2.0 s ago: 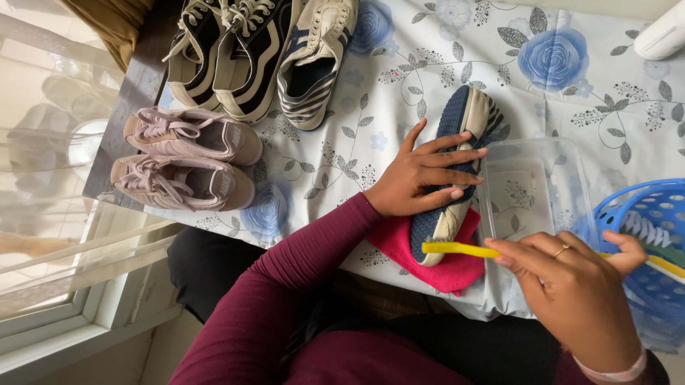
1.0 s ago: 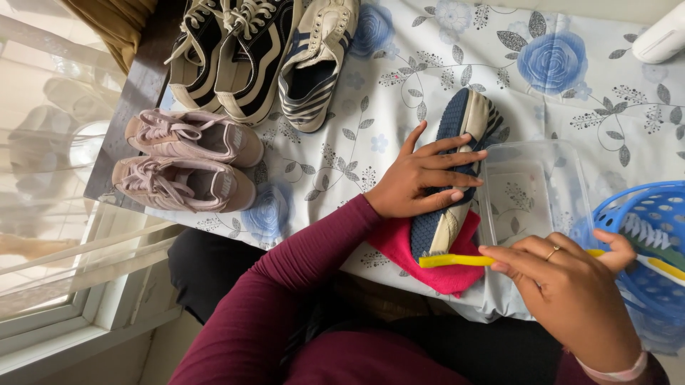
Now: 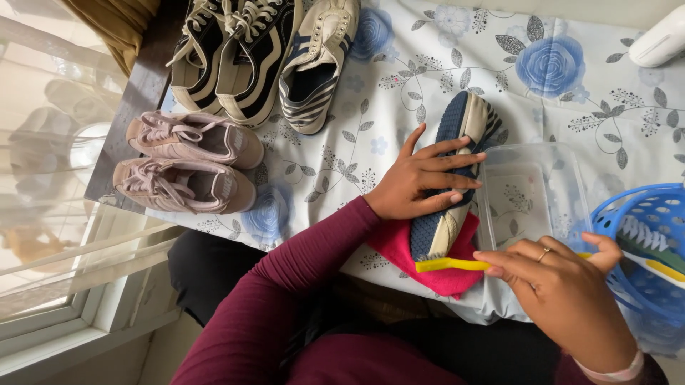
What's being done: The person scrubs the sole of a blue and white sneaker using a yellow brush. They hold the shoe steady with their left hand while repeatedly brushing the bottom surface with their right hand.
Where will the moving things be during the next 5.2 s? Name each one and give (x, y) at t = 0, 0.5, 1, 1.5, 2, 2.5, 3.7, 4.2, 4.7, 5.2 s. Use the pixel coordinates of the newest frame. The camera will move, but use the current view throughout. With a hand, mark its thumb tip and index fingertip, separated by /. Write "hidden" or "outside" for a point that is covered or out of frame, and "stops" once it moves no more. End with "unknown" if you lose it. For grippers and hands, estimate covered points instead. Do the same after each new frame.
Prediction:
right hand: (499, 268)/(480, 263) (518, 268)/(488, 266) (493, 273)/(470, 273) (506, 270)/(482, 266) (499, 267)/(478, 264) (513, 256)/(484, 250) (496, 271)/(475, 268) (500, 269)/(480, 265) (506, 268)/(481, 266) (507, 266)/(482, 259)

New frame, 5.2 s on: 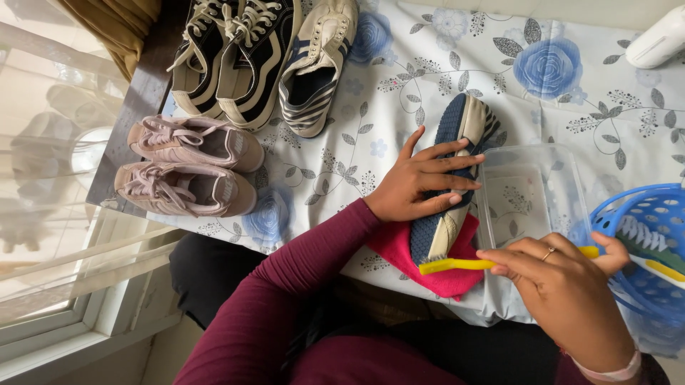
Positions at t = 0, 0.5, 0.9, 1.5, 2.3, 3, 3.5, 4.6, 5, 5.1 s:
yellow brush: (503, 263) (510, 243) (513, 237) (510, 249) (516, 251) (517, 252) (504, 266) (497, 269) (503, 269) (514, 261)
right hand: (507, 267)/(482, 260) (521, 243)/(491, 236) (515, 237)/(495, 227) (510, 250)/(487, 243) (520, 255)/(496, 244) (518, 252)/(494, 243) (501, 269)/(482, 266) (498, 270)/(479, 266) (507, 270)/(484, 271) (513, 264)/(491, 258)

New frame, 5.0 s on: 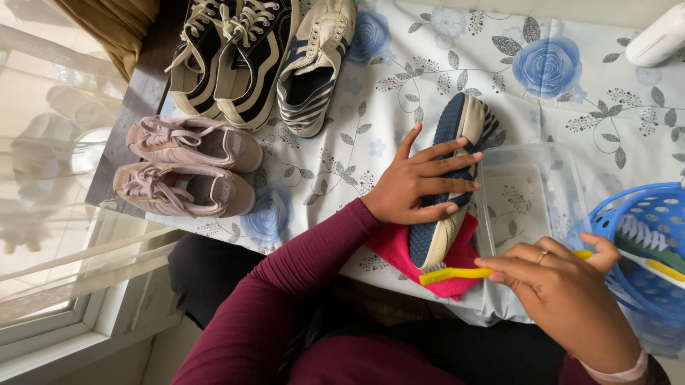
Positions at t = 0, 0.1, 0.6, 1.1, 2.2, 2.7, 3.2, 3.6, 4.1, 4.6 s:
yellow brush: (502, 269) (512, 262) (508, 257) (508, 259) (516, 256) (511, 266) (515, 260) (510, 262) (505, 262) (494, 268)
right hand: (505, 271)/(482, 272) (511, 264)/(489, 259) (504, 259)/(488, 252) (507, 261)/(488, 254) (520, 258)/(496, 249) (516, 268)/(486, 264) (515, 261)/(495, 258) (509, 264)/(488, 259) (505, 265)/(483, 259) (488, 271)/(473, 267)

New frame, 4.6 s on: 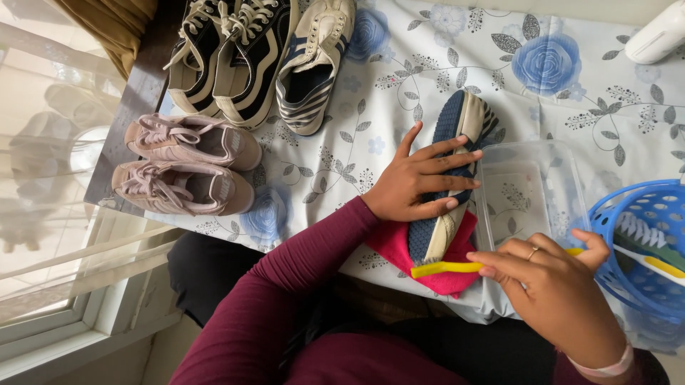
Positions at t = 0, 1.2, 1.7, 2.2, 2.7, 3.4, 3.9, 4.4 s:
yellow brush: (493, 265) (508, 248) (509, 250) (550, 230) (545, 250) (552, 243) stops
right hand: (487, 268)/(472, 264) (509, 248)/(488, 240) (513, 251)/(491, 244) (573, 248)/(545, 216) (549, 260)/(530, 236) (458, 300)/(459, 288) (464, 271)/(442, 275) (481, 261)/(458, 273)

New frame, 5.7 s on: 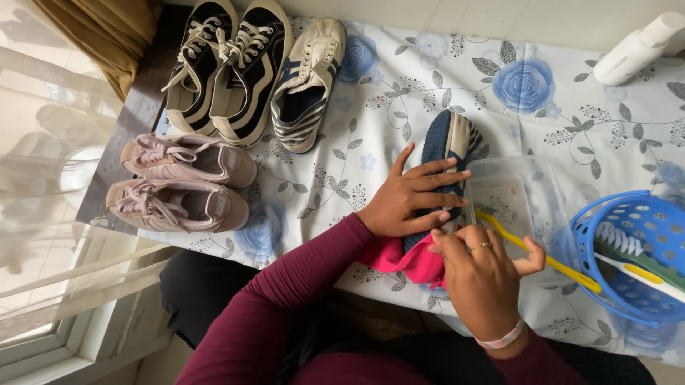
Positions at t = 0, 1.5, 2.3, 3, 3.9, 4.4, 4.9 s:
yellow brush: (537, 253) (537, 253) (537, 253) (537, 253) (529, 251) (532, 238) (528, 242)
pink cloth: (412, 258) (417, 267) (419, 266) (417, 261) (424, 265) stops
right hand: (445, 236)/(436, 243) (431, 272)/(420, 277) (446, 273)/(440, 279) (428, 281)/(419, 286) (521, 252)/(511, 231) (547, 254)/(523, 222) (539, 256)/(523, 223)

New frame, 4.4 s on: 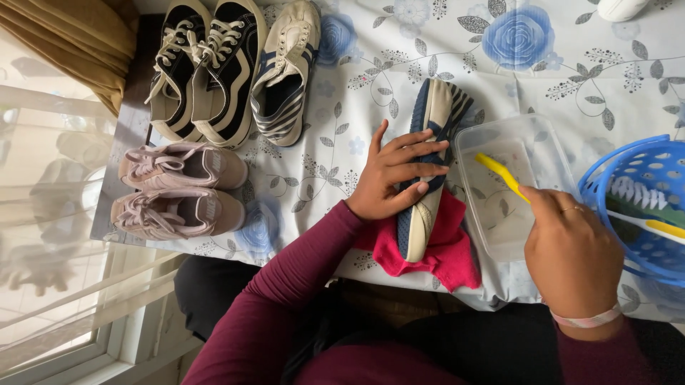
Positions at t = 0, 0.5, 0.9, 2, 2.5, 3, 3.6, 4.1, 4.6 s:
yellow brush: (535, 203) (531, 208) (530, 207) (498, 236) (481, 263) (484, 256) (485, 254) (470, 257) (460, 260)
right hand: (553, 219)/(524, 188) (544, 222)/(523, 189) (531, 222)/(519, 187) (505, 247)/(491, 228) (484, 265)/(466, 264) (496, 250)/(470, 259) (484, 252)/(471, 269) (470, 257)/(454, 274) (470, 258)/(440, 274)

